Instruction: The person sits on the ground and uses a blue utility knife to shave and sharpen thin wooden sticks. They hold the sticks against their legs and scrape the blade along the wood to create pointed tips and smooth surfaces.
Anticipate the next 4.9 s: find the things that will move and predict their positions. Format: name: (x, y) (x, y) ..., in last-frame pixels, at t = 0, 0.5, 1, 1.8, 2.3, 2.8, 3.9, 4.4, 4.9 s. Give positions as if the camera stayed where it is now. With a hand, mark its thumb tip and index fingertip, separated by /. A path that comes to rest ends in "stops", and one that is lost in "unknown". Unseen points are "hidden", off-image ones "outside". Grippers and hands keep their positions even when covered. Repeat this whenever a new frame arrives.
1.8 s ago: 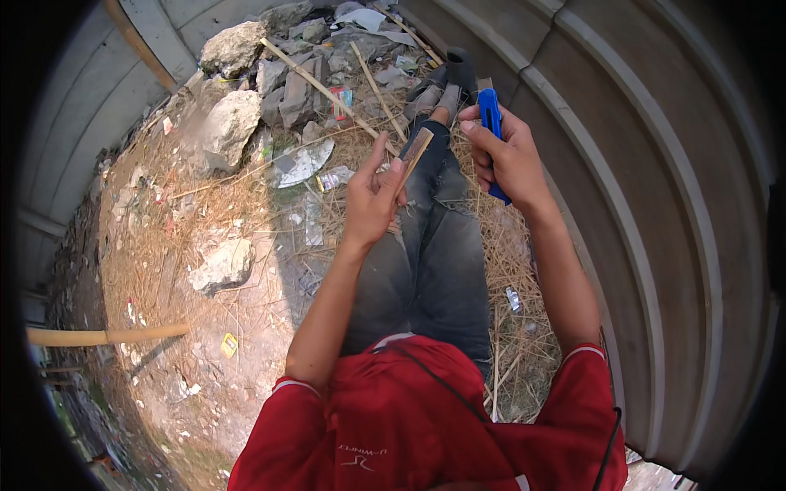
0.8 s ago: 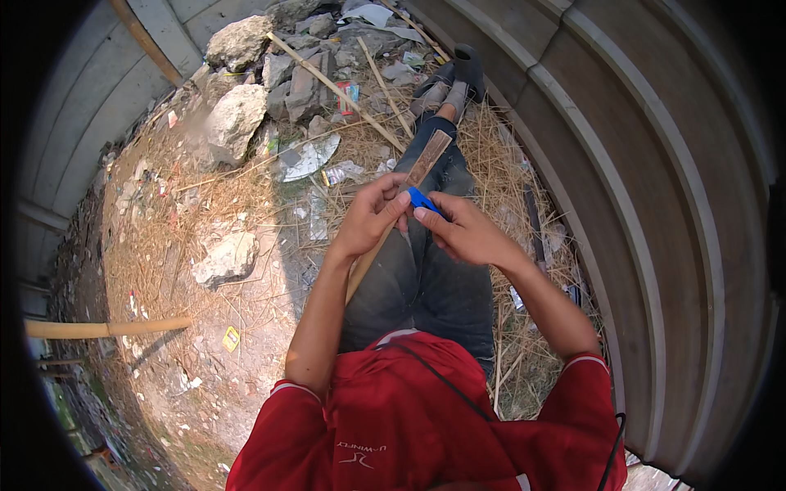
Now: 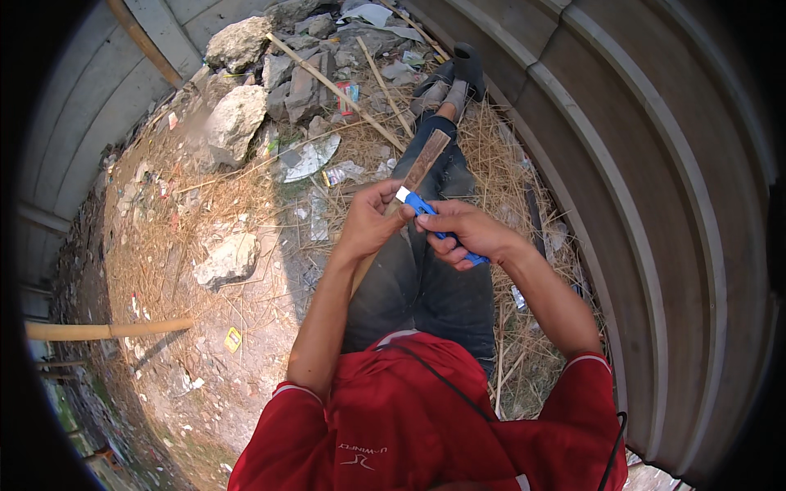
flat bamboo strip: (389, 214) (389, 212) (389, 211) (386, 206) (381, 207) (373, 207) (373, 217) (373, 197) (377, 209)
blue utility knife: (440, 226) (432, 221) (440, 233) (438, 218) (430, 222) (429, 222) (416, 234) (434, 204) (440, 216)
left hand: (415, 208)/(416, 187) (414, 204)/(408, 206) (410, 208)/(411, 203) (409, 191)/(406, 204) (409, 198)/(400, 204) (401, 197)/(397, 193) (398, 213)/(397, 215) (400, 181)/(400, 195) (406, 201)/(405, 195)
right hand: (423, 218)/(420, 230) (415, 215)/(406, 213) (422, 219)/(421, 228) (416, 209)/(414, 217) (408, 212)/(397, 209) (407, 208)/(409, 219) (399, 228)/(393, 226) (414, 197)/(416, 206) (416, 208)/(423, 217)

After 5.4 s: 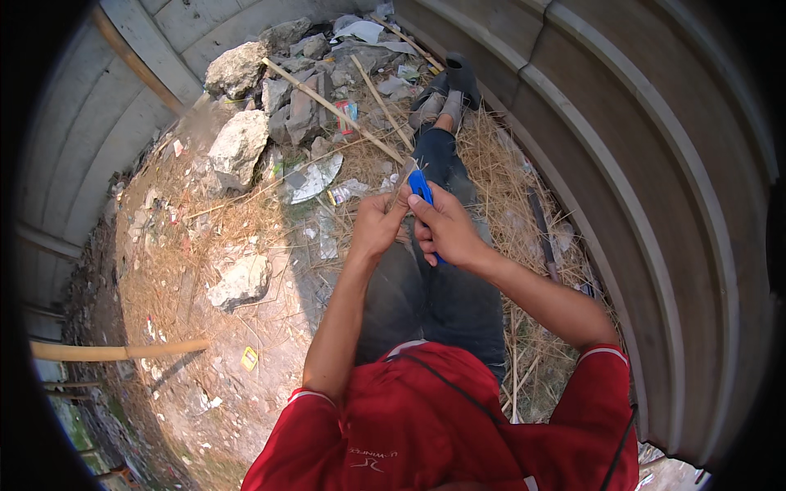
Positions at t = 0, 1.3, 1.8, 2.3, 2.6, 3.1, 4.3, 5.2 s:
flat bamboo strip: (386, 211) (386, 237) (395, 236) (412, 241) (406, 245) (409, 265) (392, 251) (406, 244)
blue utility knife: (426, 209) (453, 188) (454, 213) (460, 196) (482, 191) (519, 146) (433, 231) (448, 210)
left hand: (411, 189)/(410, 211) (408, 220)/(404, 192) (414, 216)/(411, 196) (422, 229)/(417, 211) (419, 232)/(414, 218) (427, 256)/(426, 241) (402, 243)/(395, 221) (417, 242)/(419, 231)
right hand: (413, 193)/(409, 202) (425, 194)/(427, 191) (441, 211)/(445, 212) (450, 201)/(466, 208) (469, 192)/(481, 203) (499, 146)/(507, 168) (425, 237)/(441, 239) (418, 216)/(428, 219)

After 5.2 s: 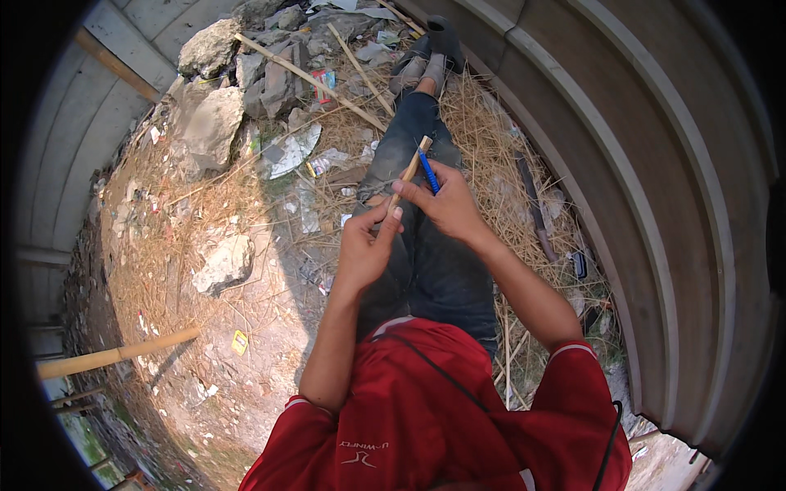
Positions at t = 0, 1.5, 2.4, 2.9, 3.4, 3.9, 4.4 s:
flat bamboo strip: (387, 215) (375, 228) (384, 232) (406, 213) (470, 193) (467, 218) (465, 207)
blue utility knife: (431, 177) (454, 124) (463, 132) (471, 126) (622, 166) (587, 226) (592, 208)
left hand: (399, 212)/(401, 200) (381, 233)/(377, 214) (393, 231)/(393, 218) (399, 230)/(403, 221) (348, 238)/(335, 224) (325, 221)/(311, 229) (319, 229)/(313, 229)
right hand: (398, 185)/(410, 187) (445, 131)/(468, 149) (447, 131)/(465, 157) (450, 117)/(453, 135) (640, 140)/(629, 142) (586, 220)/(575, 223) (595, 200)/(585, 218)

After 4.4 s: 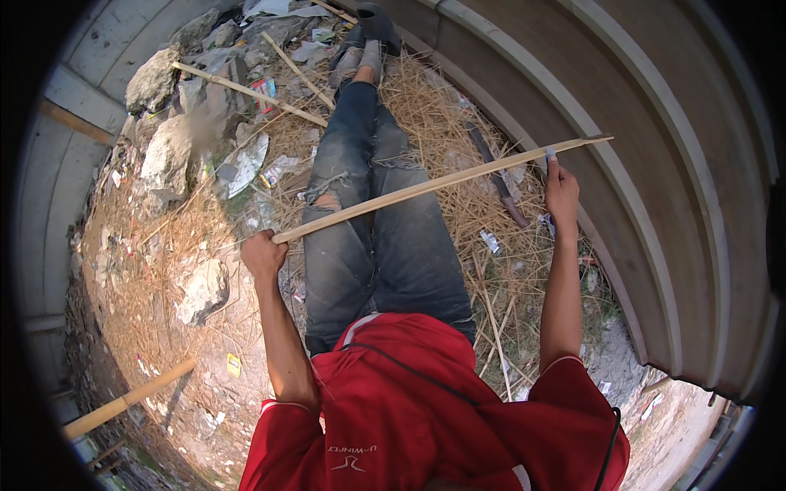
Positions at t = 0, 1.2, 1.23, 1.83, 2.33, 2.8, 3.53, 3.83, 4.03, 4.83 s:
flat bamboo strip: (420, 189) (400, 171) (398, 172) (298, 122) (218, 123) (335, 223) (344, 235) (347, 223) (352, 239) (337, 235)
blue utility knife: (553, 166) (359, 214) (357, 214) (376, 173) (409, 172) (450, 130) (392, 164) (364, 225) (396, 152) (362, 188)
left hand: (279, 240)/(273, 241) (290, 249)/(282, 249) (290, 249)/(283, 249) (313, 218)/(313, 223) (292, 194)/(241, 172) (328, 236)/(323, 239) (345, 242)/(344, 258) (349, 235)/(351, 253) (350, 248)/(353, 267) (337, 252)/(342, 270)
right hand: (554, 157)/(547, 177) (359, 204)/(374, 219) (355, 206)/(371, 220) (340, 182)/(353, 168) (401, 179)/(393, 163) (432, 142)/(439, 116) (379, 169)/(403, 179) (355, 235)/(380, 230) (376, 159)/(400, 171) (355, 198)/(381, 194)

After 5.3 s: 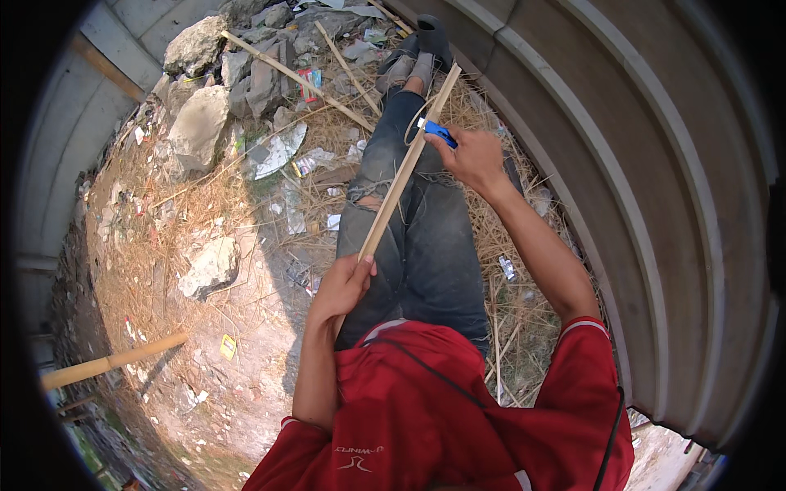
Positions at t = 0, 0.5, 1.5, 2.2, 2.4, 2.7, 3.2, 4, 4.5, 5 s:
flat bamboo strip: (375, 236) (381, 235) (414, 201) (394, 204) (405, 194) (387, 173) (347, 71) (391, 98) (415, 110) (433, 127)
blue utility knife: (440, 134) (461, 152) (545, 40) (667, 97) (558, 60) (448, 90) outside (434, 70) (462, 62) (498, 57)
left hand: (370, 257)/(371, 277) (373, 254)/(373, 275) (405, 233)/(404, 257) (384, 240)/(388, 259) (395, 231)/(404, 247) (380, 208)/(390, 202) (351, 33)/(387, 17) (409, 64)/(421, 64) (421, 81)/(438, 83) (451, 98)/(463, 106)
right hand: (430, 139)/(452, 144) (446, 137)/(467, 164) (525, 45)/(524, 37) (670, 70)/(659, 56) (541, 46)/(545, 48) (423, 79)/(424, 78) outside (431, 59)/(446, 73) (454, 60)/(475, 65) (474, 45)/(470, 65)

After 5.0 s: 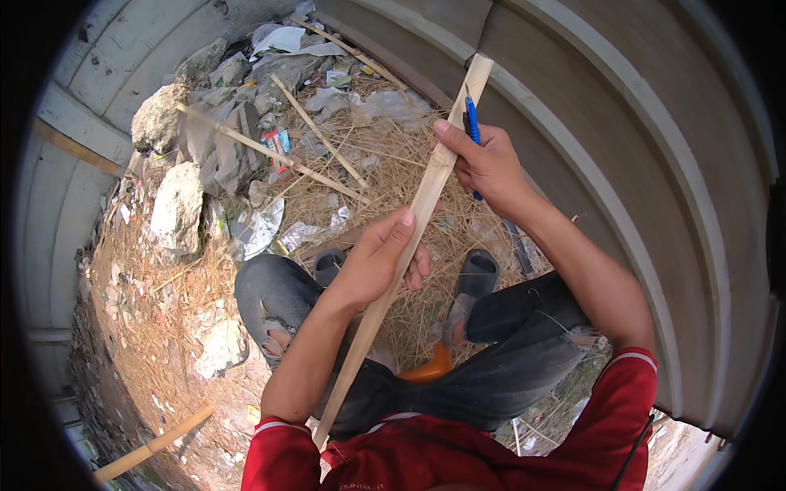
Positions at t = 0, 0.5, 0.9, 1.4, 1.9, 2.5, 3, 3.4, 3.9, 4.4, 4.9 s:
flat bamboo strip: (403, 252) (412, 252) (242, 218) (206, 115) (227, 114) (236, 107) (247, 105) (257, 103) (308, 92) (306, 101) (302, 102)
blue utility knife: (473, 133) (494, 134) (504, 178) (438, 234) stops
long dark machete: (519, 249) (519, 249) (519, 249) (519, 249) (519, 249) (519, 249) (519, 249) (516, 238) (532, 226) (495, 142) (479, 94)
left hand: (418, 219)/(436, 208) (381, 286)/(390, 250) (290, 178)/(304, 161) (341, 194)/(338, 195) (339, 192)/(335, 200) (344, 193)/(338, 199) (346, 192)/(340, 197) (347, 191)/(341, 196) (356, 184)/(346, 188) (353, 187)/(342, 190) (349, 184)/(340, 189)
right hand: (441, 129)/(439, 152) (475, 101)/(469, 130) (499, 143)/(482, 172) (492, 200)/(490, 207) (658, 423)/(613, 428) (655, 433)/(615, 423) (508, 211)/(516, 209) (517, 271)/(536, 261) (532, 248)/(548, 229) (509, 186)/(520, 164) (438, 171)/(444, 159)

